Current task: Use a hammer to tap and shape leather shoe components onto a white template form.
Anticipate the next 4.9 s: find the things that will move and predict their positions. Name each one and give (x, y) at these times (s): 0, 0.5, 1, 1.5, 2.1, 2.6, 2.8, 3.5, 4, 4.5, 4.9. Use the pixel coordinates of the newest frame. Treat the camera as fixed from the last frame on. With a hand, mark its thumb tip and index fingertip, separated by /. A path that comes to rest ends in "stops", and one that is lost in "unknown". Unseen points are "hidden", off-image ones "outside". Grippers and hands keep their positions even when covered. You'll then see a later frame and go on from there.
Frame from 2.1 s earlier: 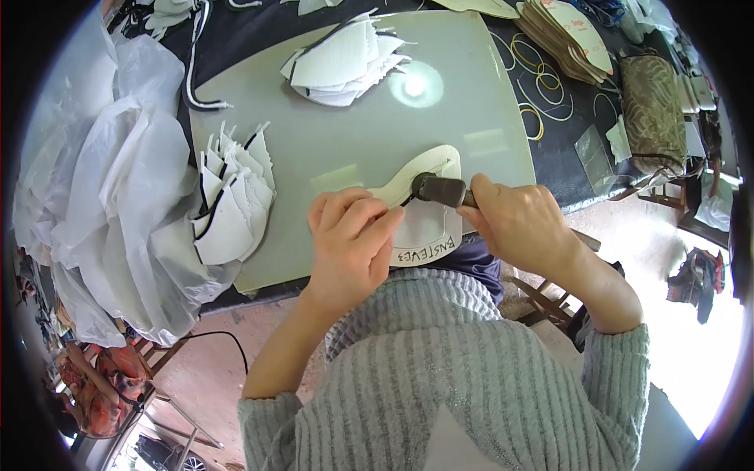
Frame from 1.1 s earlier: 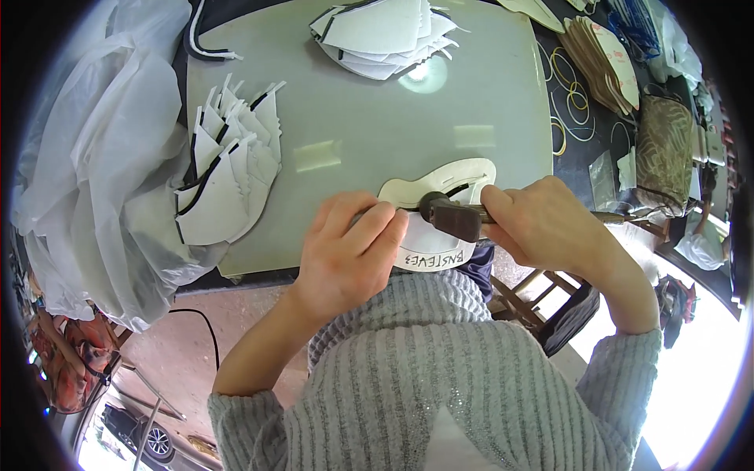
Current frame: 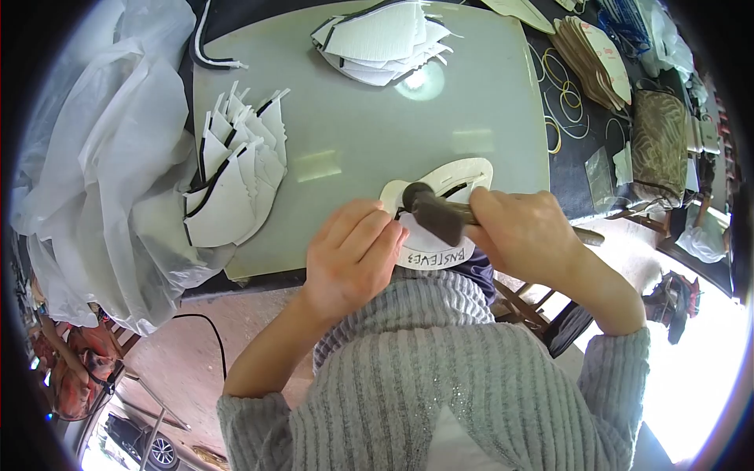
hammer with wooden handle: (468, 215) (456, 213) (507, 182) (516, 158) (495, 162) (496, 150) (497, 156) (495, 160) (517, 168) (515, 164) (505, 166)
cream template with handwritten label: (436, 218) (431, 221) (440, 194) (448, 192) (427, 193) (421, 192) (426, 193) (425, 195) (453, 226) (425, 194) (438, 202)
white leather piece with black trim: (424, 235) (427, 236) (444, 202) (455, 198) (195, 190) (200, 184) (229, 175) (224, 186) (221, 195) stops
white leather piece with black trim: (370, 34) (370, 34) (370, 34) (370, 34) (370, 34) (370, 34) (370, 34) (391, 39) (486, 166) (379, 119) (437, 195)
left hand: (395, 233)/(396, 226) (395, 227)/(397, 224) (401, 208)/(400, 207) (471, 201)/(439, 184) (150, 157)/(187, 118) (214, 159)/(200, 131) (244, 150)/(223, 118) (392, 40)/(379, 36) (514, 164)/(500, 130) (373, 124)/(355, 126) (432, 201)/(422, 184)
right hand: (455, 232)/(485, 219) (451, 221)/(479, 213) (502, 190)/(524, 191) (523, 136)/(502, 164) (497, 134)/(482, 154) (484, 124)/(475, 146) (485, 134)/(475, 150) (483, 132)/(477, 149) (509, 114)/(514, 123) (494, 143)/(494, 145) (487, 143)/(486, 147)

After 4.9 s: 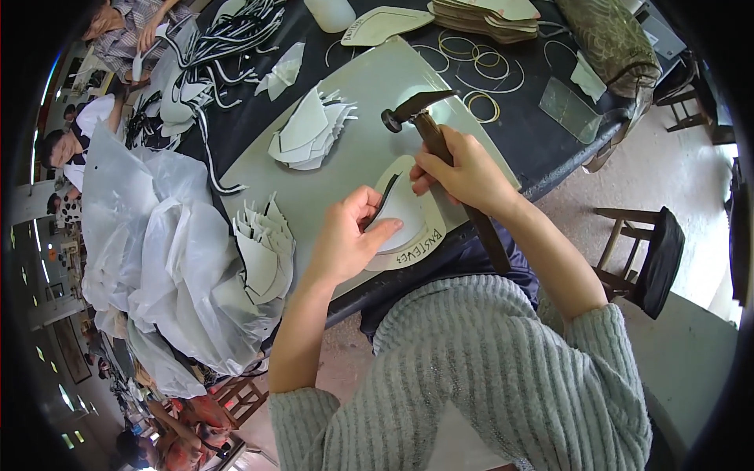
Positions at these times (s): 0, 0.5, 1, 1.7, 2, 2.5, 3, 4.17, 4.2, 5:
hammer with wooden handle: (448, 162) (442, 162) (428, 170) (430, 176) (426, 174) (445, 155) (421, 159) (435, 166) (435, 163) (439, 157)
left hand: (399, 222)/(388, 213) (397, 228)/(383, 219) (402, 225)/(385, 218) (379, 232)/(369, 240) (380, 234)/(371, 226) (394, 249)/(412, 221) (403, 208)/(394, 188) (405, 208)/(402, 193) stops
right hand: (418, 155)/(426, 157) (416, 158)/(425, 161) (413, 199)/(419, 162) (419, 194)/(425, 162) (416, 196)/(418, 160) (417, 180)/(437, 149) (411, 187)/(428, 153) (435, 172)/(453, 154) stops

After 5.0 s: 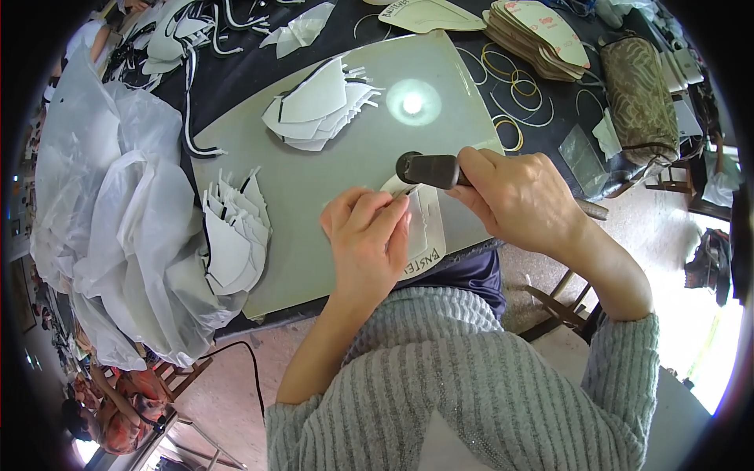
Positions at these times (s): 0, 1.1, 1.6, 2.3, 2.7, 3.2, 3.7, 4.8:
hammer with wooden handle: (462, 178) (476, 167) (458, 199) (456, 203) (463, 200) (466, 197) (473, 184) (452, 228)
white leather piece with black trim: (413, 230) (413, 231) (411, 234) (410, 236) (413, 236) (414, 236) (417, 237) (415, 249)
left hand: (403, 215)/(406, 201) (396, 220)/(404, 206) (392, 227)/(395, 212) (391, 229)/(396, 213) (394, 238)/(399, 224) (385, 236)/(387, 223) (390, 243)/(401, 227) (385, 252)/(398, 236)
right hand: (451, 195)/(475, 180) (450, 195)/(478, 180) (454, 212)/(478, 197) (452, 217)/(477, 204) (446, 219)/(472, 206) (455, 212)/(482, 203) (460, 198)/(488, 194) (449, 243)/(473, 230)

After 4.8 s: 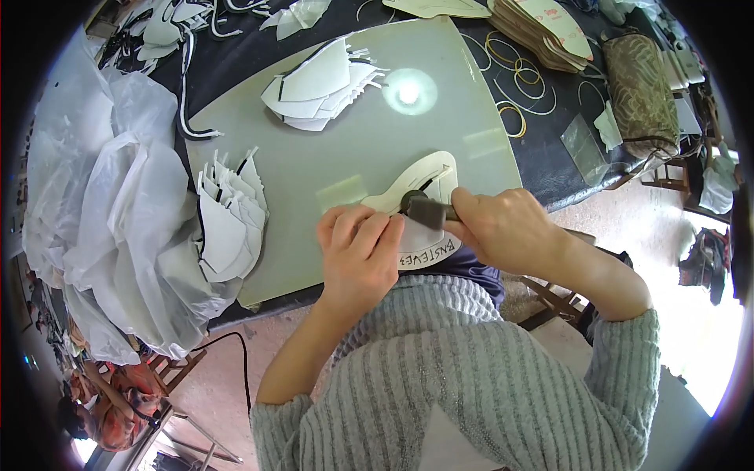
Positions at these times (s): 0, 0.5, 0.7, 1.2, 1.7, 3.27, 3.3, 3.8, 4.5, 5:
hammer with wooden handle: (454, 213) (458, 201) (449, 212) (449, 213) (441, 228) (466, 153) (459, 162) (516, 175) (482, 174) (479, 140)
cream template with handwritten label: (412, 217) (413, 222) (416, 222) (413, 225) (416, 224) (408, 206) (408, 206) (418, 192) (404, 202) (364, 171)
white leather piece with black trim: (416, 233) (416, 233) (416, 238) (410, 243) (410, 240) (409, 213) (409, 213) (421, 192) (406, 209) (365, 202)
left hand: (385, 236)/(399, 220) (381, 240)/(393, 223) (383, 241)/(390, 228) (381, 242)/(384, 231) (382, 244)/(384, 230) (363, 206)/(355, 187) (363, 206)/(355, 187) (447, 204)/(409, 207) (420, 227)/(383, 163) (343, 193)/(259, 109)
right hand: (451, 228)/(476, 215) (449, 218)/(479, 199) (441, 220)/(472, 204) (445, 229)/(471, 209) (434, 244)/(463, 228) (449, 179)/(479, 176) (448, 180)/(477, 177) (525, 121)/(498, 151) (456, 150)/(457, 152) (424, 118)/(432, 103)

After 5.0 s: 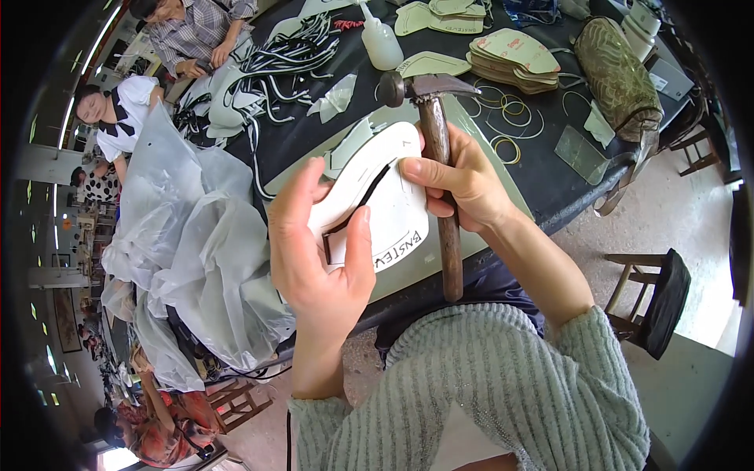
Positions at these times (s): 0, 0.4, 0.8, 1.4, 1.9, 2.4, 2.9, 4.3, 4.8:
hammer with wooden handle: (442, 165) (437, 163) (438, 163) (440, 170) (461, 172) (458, 189) (465, 193) (478, 205) (471, 211)
cream template with handwritten label: (375, 198) (366, 192) (367, 202) (385, 201) (389, 190) (402, 212) (409, 224) (425, 245) (430, 247)
white leather piece with black trim: (377, 215) (370, 206) (370, 215) (396, 207) (394, 201) (402, 222) (411, 231) (430, 250) (434, 253)
left hand: (362, 210)/(311, 166) (340, 194)/(333, 158) (344, 179)/(339, 162) (384, 208)/(367, 198) (379, 191)/(381, 178) (384, 198)/(385, 190) (403, 213)/(394, 211) (423, 238)/(419, 219) (427, 244)/(427, 226)
right hand: (399, 160)/(410, 151) (388, 154)/(407, 142) (392, 165)/(406, 149) (402, 173)/(411, 156) (416, 174)/(422, 161) (413, 201)/(419, 186) (421, 206)/(436, 200) (470, 212)/(489, 206) (467, 221)/(485, 213)

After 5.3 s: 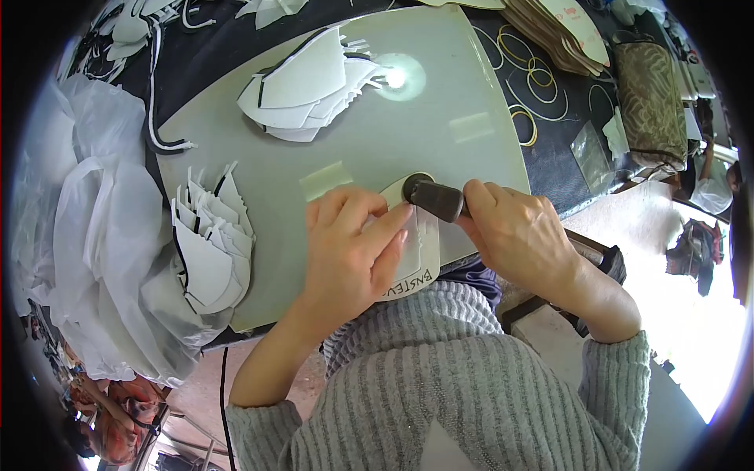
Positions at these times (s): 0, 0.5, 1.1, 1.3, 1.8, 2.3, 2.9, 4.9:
hammer with wooden handle: (464, 207) (465, 208) (464, 221) (482, 221) (477, 226) (490, 206) (457, 189) (456, 182)
cream template with handwritten label: (403, 238) (402, 239) (405, 245) (402, 246) (397, 253) (396, 252) (394, 245) (383, 251)
left hand: (397, 237)/(405, 210) (399, 244)/(403, 221) (400, 252)/(403, 233) (401, 254)/(401, 238) (403, 271)/(392, 262) (398, 266)/(387, 261) (409, 264)/(401, 235) (407, 276)/(407, 255)
right hand: (457, 216)/(484, 210) (453, 219)/(488, 208) (460, 232)/(491, 214) (460, 229)/(496, 215) (458, 239)/(490, 217) (469, 227)/(492, 208) (436, 214)/(458, 182) (433, 215)/(465, 183)

